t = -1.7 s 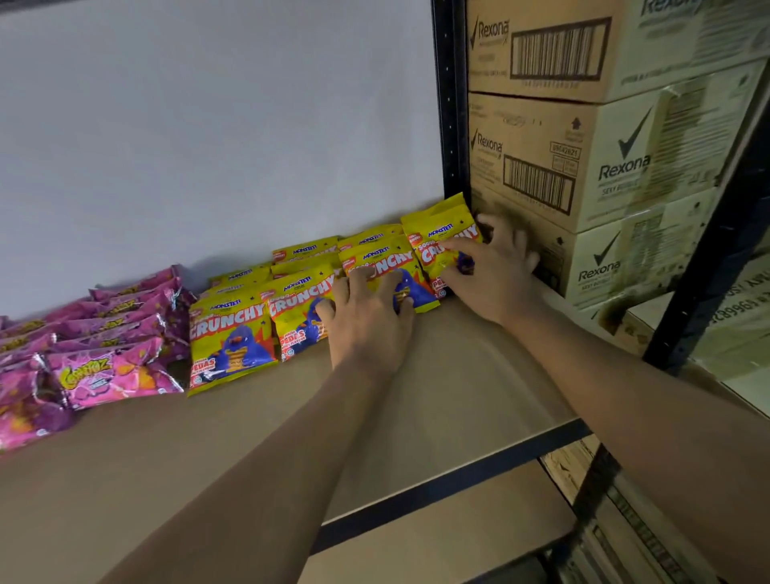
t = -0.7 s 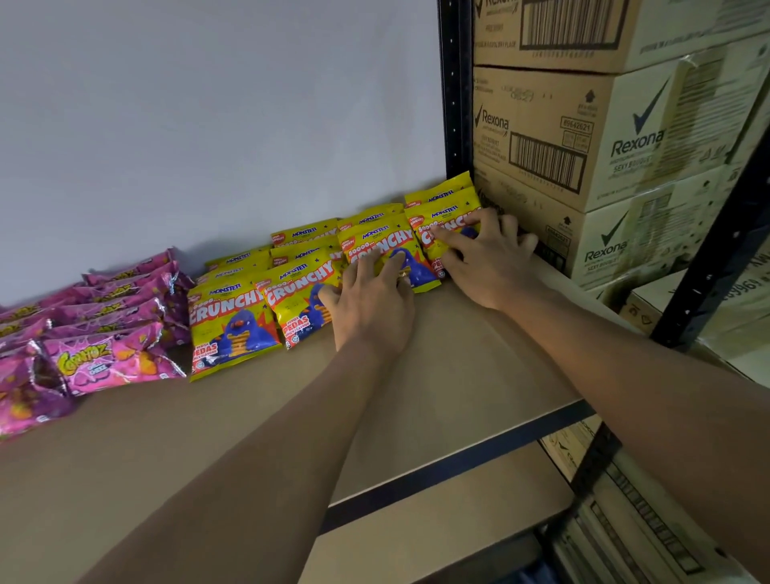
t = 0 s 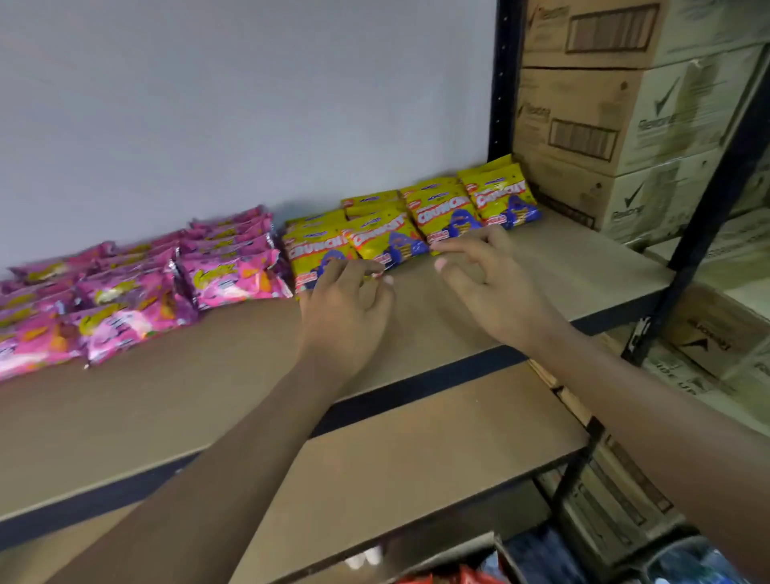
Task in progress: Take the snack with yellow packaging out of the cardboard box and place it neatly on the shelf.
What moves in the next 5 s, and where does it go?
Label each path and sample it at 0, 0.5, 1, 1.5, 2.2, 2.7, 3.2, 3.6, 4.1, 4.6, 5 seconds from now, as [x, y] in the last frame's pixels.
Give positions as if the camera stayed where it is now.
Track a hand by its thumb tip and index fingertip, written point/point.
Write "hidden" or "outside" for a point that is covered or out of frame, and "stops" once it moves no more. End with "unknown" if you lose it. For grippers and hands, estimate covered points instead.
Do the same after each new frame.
yellow Crunchy snack packet: hidden outside outside outside outside outside outside outside outside outside [200, 334]
yellow Crunchy snack packet: hidden outside outside outside outside outside outside outside outside [159, 401] [339, 299]
left hand: [387, 280]/[385, 273] outside/[8, 544] outside outside outside outside outside outside outside outside [216, 382]/[202, 351]
right hand: [439, 259]/[431, 243] [15, 552]/[24, 507] outside outside outside outside outside outside outside [144, 458]/[131, 442] [331, 332]/[336, 311]

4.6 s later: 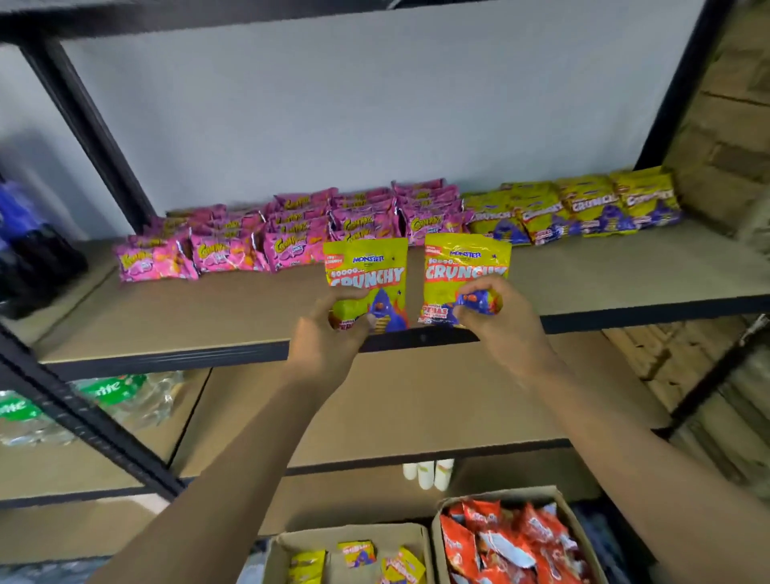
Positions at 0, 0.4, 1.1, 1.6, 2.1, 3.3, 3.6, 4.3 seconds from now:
yellow Crunchy snack packet: [367, 283] [467, 252] [511, 219] [505, 221] stops
yellow Crunchy snack packet: [464, 279] [551, 246] [562, 220] stops
left hand: [372, 316]/[367, 297] [468, 283]/[470, 261] [515, 246]/[510, 227] [510, 243]/[507, 225] [503, 247]/[508, 228] [468, 285]/[468, 275] [366, 385]/[363, 373] [292, 580]/[292, 574]
right hand: [455, 307]/[462, 293] [545, 267]/[549, 254] [566, 238]/[561, 223] [565, 237]/[564, 218] [558, 237]/[568, 218] [496, 286]/[496, 273] [381, 387]/[379, 381] [358, 546]/[351, 537]

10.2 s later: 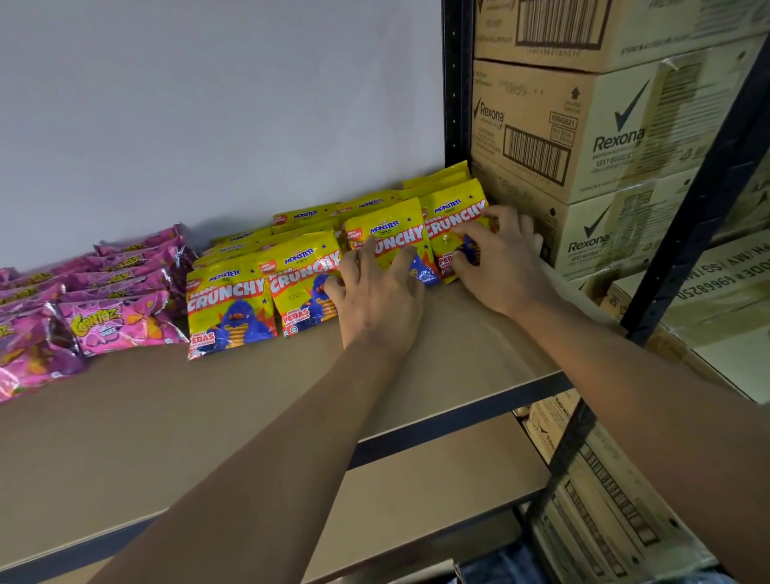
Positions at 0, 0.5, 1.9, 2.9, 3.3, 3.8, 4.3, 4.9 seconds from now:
left hand: [410, 272]/[406, 246] [379, 298]/[373, 274] outside outside outside outside outside outside
right hand: [454, 254]/[455, 229] [441, 275]/[442, 252] outside outside outside outside outside outside

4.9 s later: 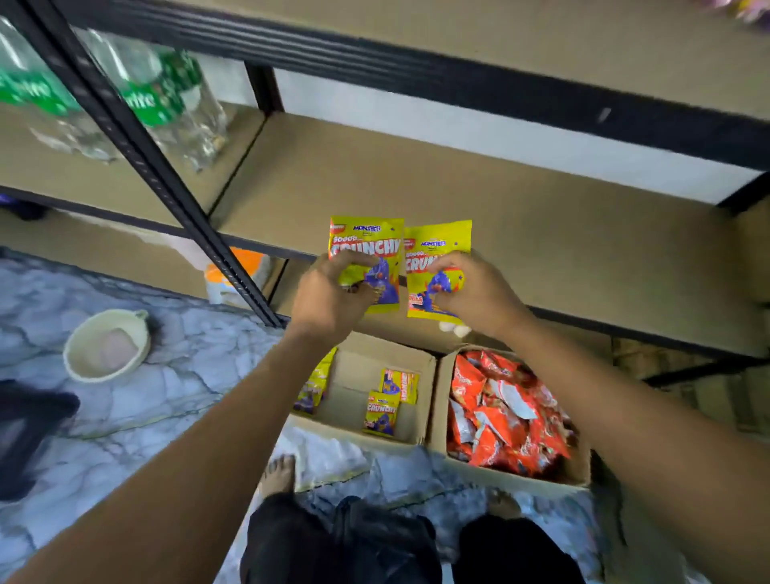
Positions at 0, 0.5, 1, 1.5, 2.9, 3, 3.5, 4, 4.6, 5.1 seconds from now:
yellow Crunchy snack packet: [366, 259] outside outside outside outside outside outside outside stops
yellow Crunchy snack packet: [436, 267] [688, 74] outside outside outside outside outside outside stops
left hand: [370, 286]/[379, 264] [560, 77]/[618, 2] outside outside outside outside outside [741, 12]/outside [335, 275]/[337, 267] [361, 383]/[356, 380]
right hand: [434, 301]/[428, 274] [679, 130]/[684, 82] outside outside outside outside outside outside [384, 279]/[379, 272] [388, 374]/[387, 371]

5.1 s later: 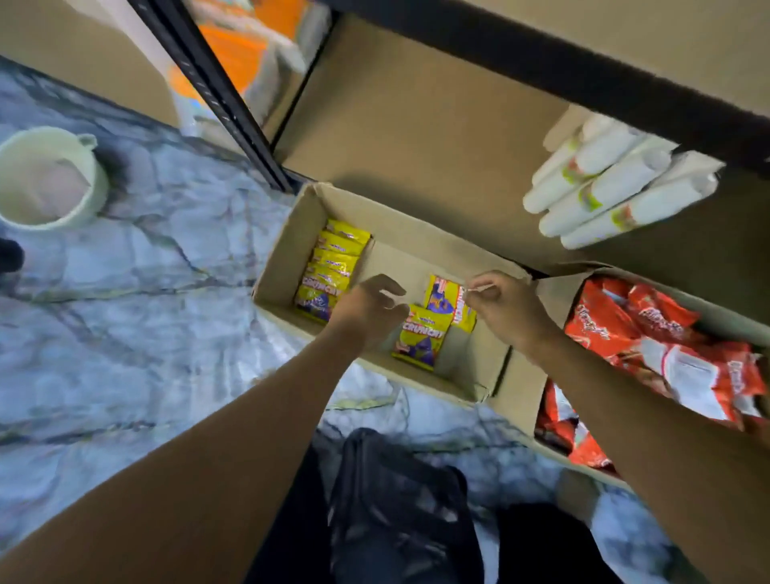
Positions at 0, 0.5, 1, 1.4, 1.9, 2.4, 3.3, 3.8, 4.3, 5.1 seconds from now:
yellow Crunchy snack packet: [422, 335] [424, 335] [424, 336] [409, 325] [395, 285] [420, 161] hidden hidden hidden hidden
yellow Crunchy snack packet: [450, 301] [450, 301] [449, 298] [450, 297] [454, 269] [572, 233] hidden hidden hidden hidden
left hand: [412, 309]/[406, 302] [422, 333]/[420, 323] [418, 339]/[412, 328] [398, 326]/[399, 316] [395, 286]/[390, 278] [409, 194]/[430, 166] unknown
right hand: [462, 299]/[464, 295] [451, 319]/[445, 311] [445, 304]/[444, 307] [453, 308]/[454, 295] [466, 274]/[463, 264] [616, 226]/[635, 195] unknown

